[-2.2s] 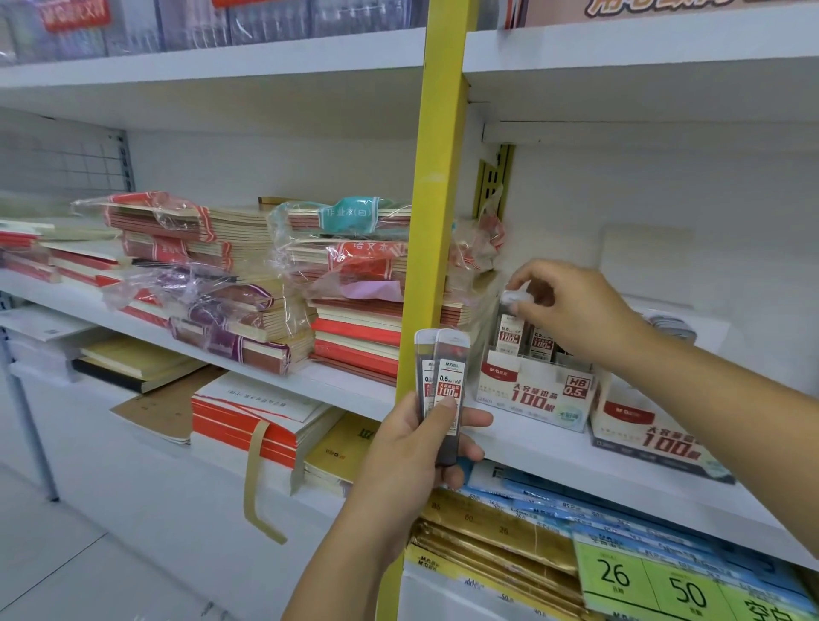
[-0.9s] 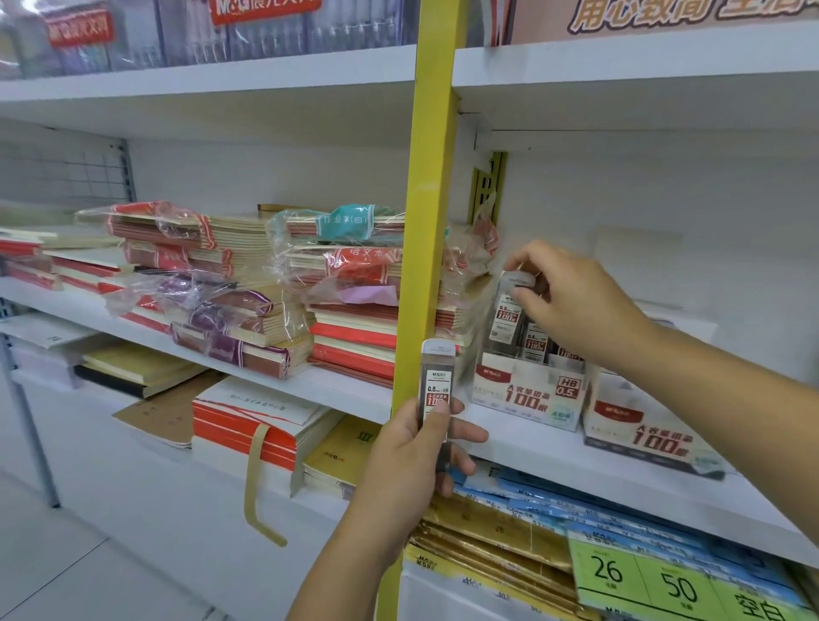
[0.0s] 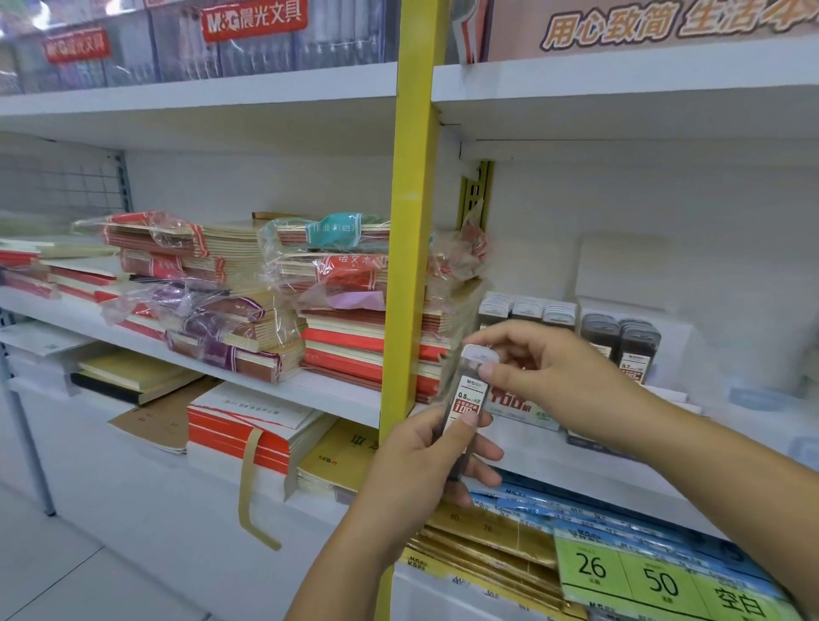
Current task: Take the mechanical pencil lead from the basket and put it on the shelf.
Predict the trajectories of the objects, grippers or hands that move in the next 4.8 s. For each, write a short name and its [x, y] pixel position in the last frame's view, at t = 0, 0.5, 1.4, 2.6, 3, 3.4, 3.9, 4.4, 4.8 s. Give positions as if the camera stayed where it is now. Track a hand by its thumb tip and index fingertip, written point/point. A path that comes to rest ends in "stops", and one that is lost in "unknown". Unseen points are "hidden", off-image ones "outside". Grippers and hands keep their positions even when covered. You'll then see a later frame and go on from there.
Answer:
0.5 mm pencil lead case: [467, 403] [491, 319] [490, 333] stops
left hand: [468, 406]/[487, 414] [493, 409]/[466, 348] [478, 494]/[485, 456] outside outside outside outside outside outside
right hand: [473, 366]/[457, 342] [499, 299]/[484, 281] [566, 418]/[549, 408] outside outside outside outside outside outside/[606, 610]

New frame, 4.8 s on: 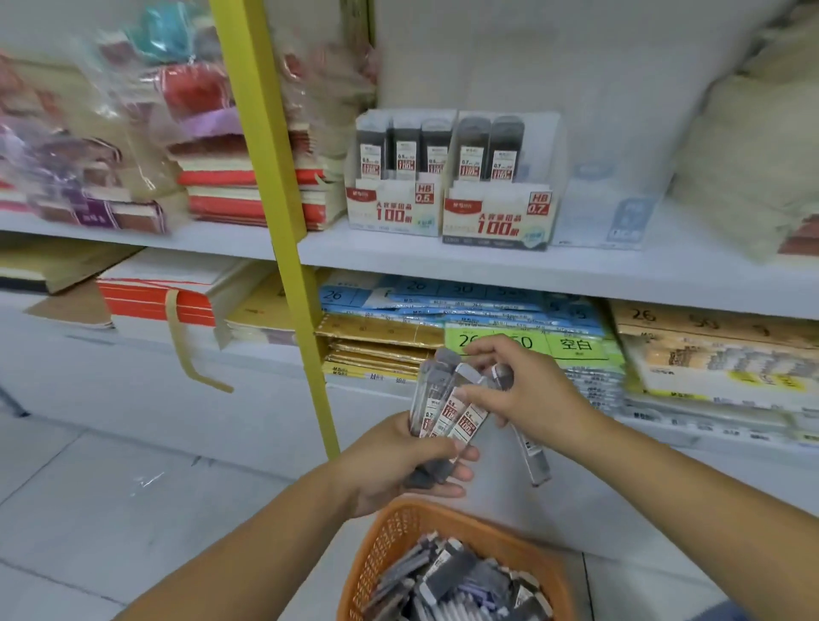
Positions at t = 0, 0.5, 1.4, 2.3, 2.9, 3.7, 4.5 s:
0.5 mm pencil lead case: hidden [491, 359] [438, 104] hidden hidden hidden hidden
0.5 mm pencil lead case: [467, 420] [466, 376] [364, 216] [338, 184] [390, 135] [373, 107] hidden
0.5 mm pencil lead case: hidden [449, 377] [349, 224] [329, 196] [337, 201] [358, 201] [403, 158]
0.7 mm pencil lead case: hidden hidden hidden [314, 207] [321, 206] [334, 219] [333, 218]
0.7 mm pencil lead case: hidden hidden [327, 205] [299, 167] [308, 167] [313, 176] [308, 189]
0.7 mm pencil lead case: hidden [415, 371] [312, 223] [290, 197] [297, 199] [297, 201] [291, 204]
left hand: [466, 448]/[462, 432] [490, 417]/[478, 387] [386, 241]/[375, 227] [359, 205]/[366, 201] [340, 216]/[355, 216] [343, 197]/[363, 194] [330, 202]/[343, 191]
right hand: [454, 392]/[462, 357] [456, 299]/[470, 323] [446, 79]/[464, 29] [340, 152]/[331, 122] [392, 117]/[390, 91] [350, 160]/[337, 146] [393, 132]/[399, 110]

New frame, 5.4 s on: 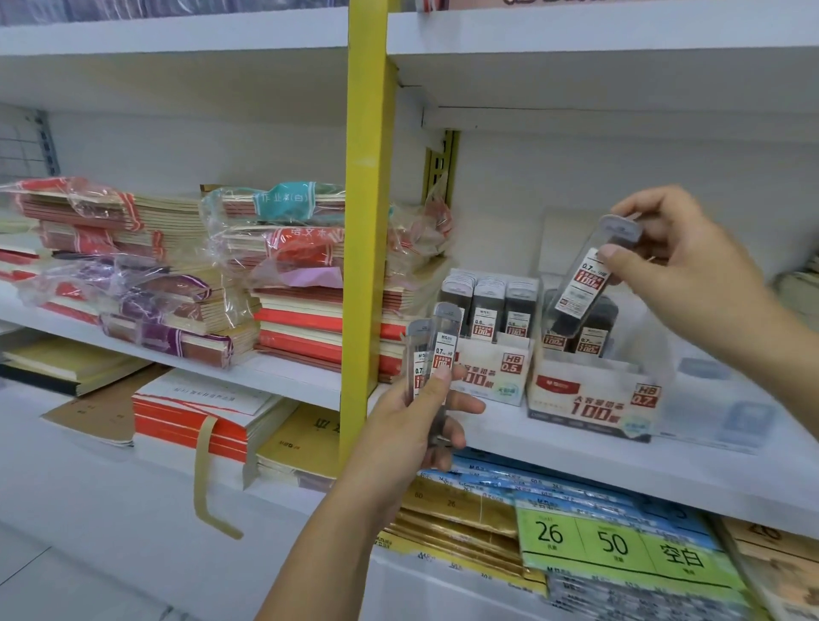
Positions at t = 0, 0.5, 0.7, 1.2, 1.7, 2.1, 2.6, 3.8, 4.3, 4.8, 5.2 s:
0.7 mm pencil lead case: [589, 279] [600, 338] [623, 317] [593, 338] stops
0.7 mm pencil lead case: [443, 359] [503, 366] [509, 365] [525, 368] [599, 329] [641, 328] [624, 337] hidden hidden hidden hidden
0.7 mm pencil lead case: [418, 366] [473, 371] [477, 370] [488, 372] [502, 371] [516, 367] [522, 371] [624, 338] stops
left hand: [449, 371]/[468, 370] [512, 371]/[514, 366] [515, 370]/[516, 364] [530, 376]/[536, 369] [528, 366]/[538, 367] [526, 372]/[542, 383] [528, 374]/[542, 378] [573, 409]/[560, 336] outside outside outside
right hand: [594, 247]/[608, 220] [597, 328]/[597, 308] [625, 290]/[637, 271] [599, 317]/[594, 289] [623, 286]/[631, 267] [636, 307]/[641, 289] [627, 297]/[635, 284] [622, 305]/[626, 291] outside outside outside

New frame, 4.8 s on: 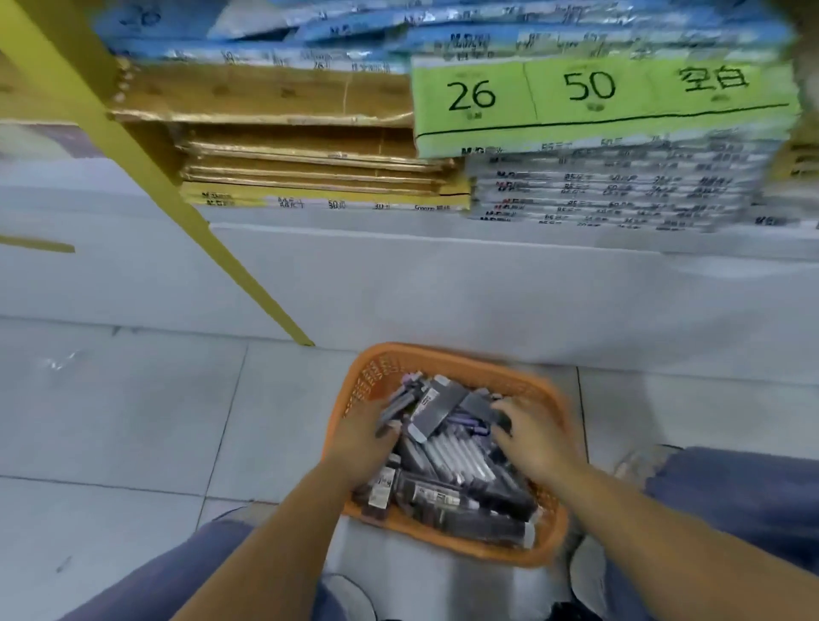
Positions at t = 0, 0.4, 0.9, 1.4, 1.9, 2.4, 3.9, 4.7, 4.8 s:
0.5 mm pencil lead case: hidden hidden [430, 405] [398, 426] [387, 407] [390, 401] hidden outside outside
left hand: [399, 426]/[386, 400] [401, 418]/[389, 391] [426, 423]/[410, 404] [392, 437]/[385, 434] [387, 417]/[382, 404] [398, 425]/[395, 407] unknown
right hand: [489, 425]/[487, 406] [433, 412]/[458, 376] [482, 413]/[482, 392] [500, 435]/[505, 435] [509, 434]/[511, 405] [490, 435]/[495, 398] unknown

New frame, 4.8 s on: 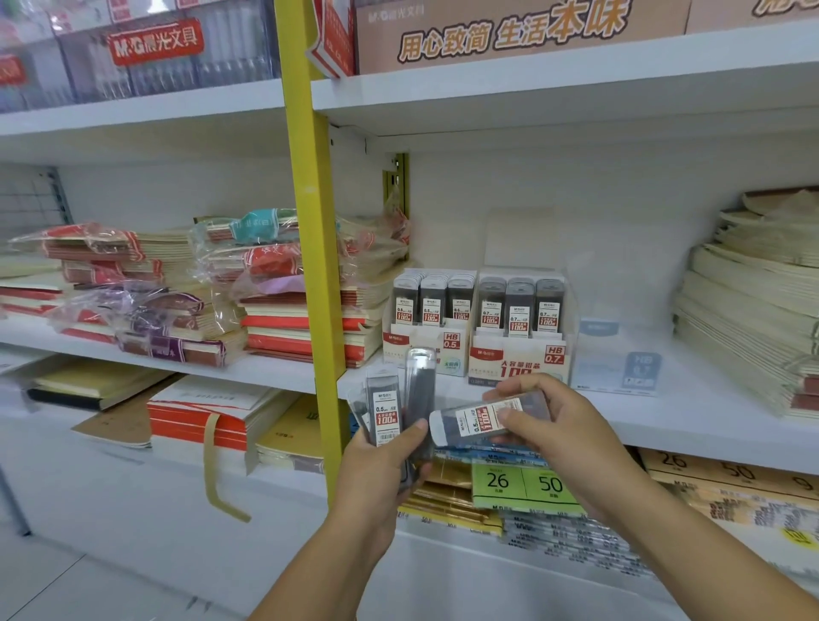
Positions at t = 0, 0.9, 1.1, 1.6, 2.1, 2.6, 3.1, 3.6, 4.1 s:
0.5 mm pencil lead case: [489, 419] [437, 276] [425, 289] [429, 306] stops
0.7 mm pencil lead case: [420, 397] [357, 344] [371, 342] [380, 346] [398, 344] [428, 334] [548, 276] [550, 317] [560, 286]
0.5 mm pencil lead case: [385, 417] [327, 356] [343, 353] [351, 352] [359, 350] [374, 351] [411, 344] [440, 348] [442, 348]
0.5 mm pencil lead case: hidden [304, 358] [321, 356] [330, 354] [339, 349] [353, 348] [386, 348] [419, 349] [418, 350]
left hand: [425, 424]/[407, 411] [364, 356]/[355, 349] [374, 354]/[356, 346] [381, 359]/[368, 349] [395, 356]/[392, 349] [406, 362]/[391, 345] [434, 348]/[429, 353] [450, 360]/[452, 359] [451, 360]/[453, 350]
right hand: [494, 414]/[493, 398] [438, 267]/[447, 232] [423, 278]/[419, 252] [424, 295]/[423, 279] [402, 303]/[389, 291] [432, 307]/[437, 294] [555, 242]/[542, 222] [548, 292]/[544, 286] [564, 251]/[565, 243]

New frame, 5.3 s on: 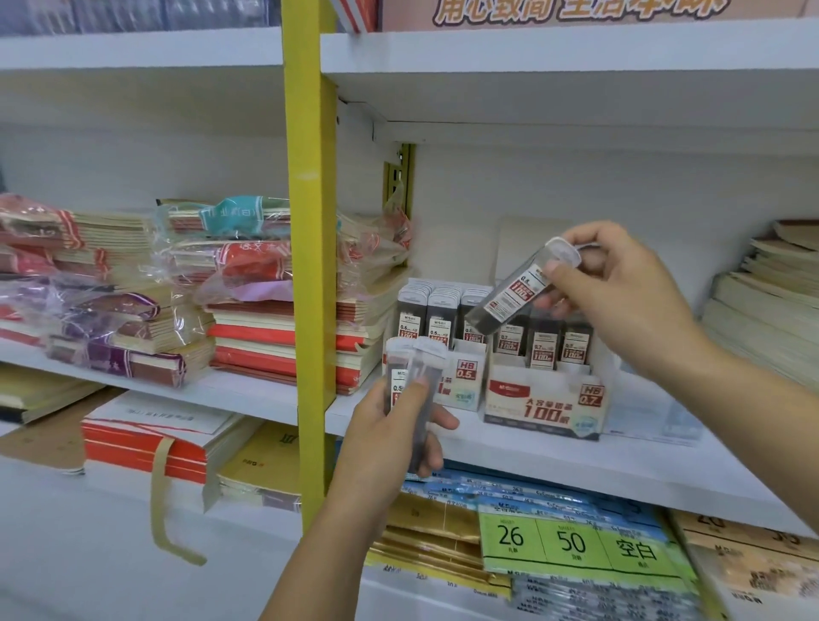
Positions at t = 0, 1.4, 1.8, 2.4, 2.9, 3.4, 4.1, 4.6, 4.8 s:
0.5 mm pencil lead case: [424, 391] [450, 374] [450, 358] [469, 332] [474, 328] hidden hidden hidden hidden
0.5 mm pencil lead case: [398, 379] [390, 388] [391, 385] [382, 373] [384, 371] [431, 353] [471, 328] [489, 360] hidden
left hand: [424, 369]/[432, 378] [441, 406]/[430, 380] [439, 393]/[424, 369] [390, 372]/[403, 367] [395, 370]/[404, 365] [436, 374]/[435, 357] [448, 392]/[430, 332] outside/[448, 584] outside
right hand: [545, 258]/[550, 248] [450, 338]/[449, 334] [465, 327]/[463, 302] [461, 308]/[461, 302] [472, 293]/[471, 288] [435, 312]/[428, 301] [475, 297]/[475, 294] [527, 543]/[519, 547] outside

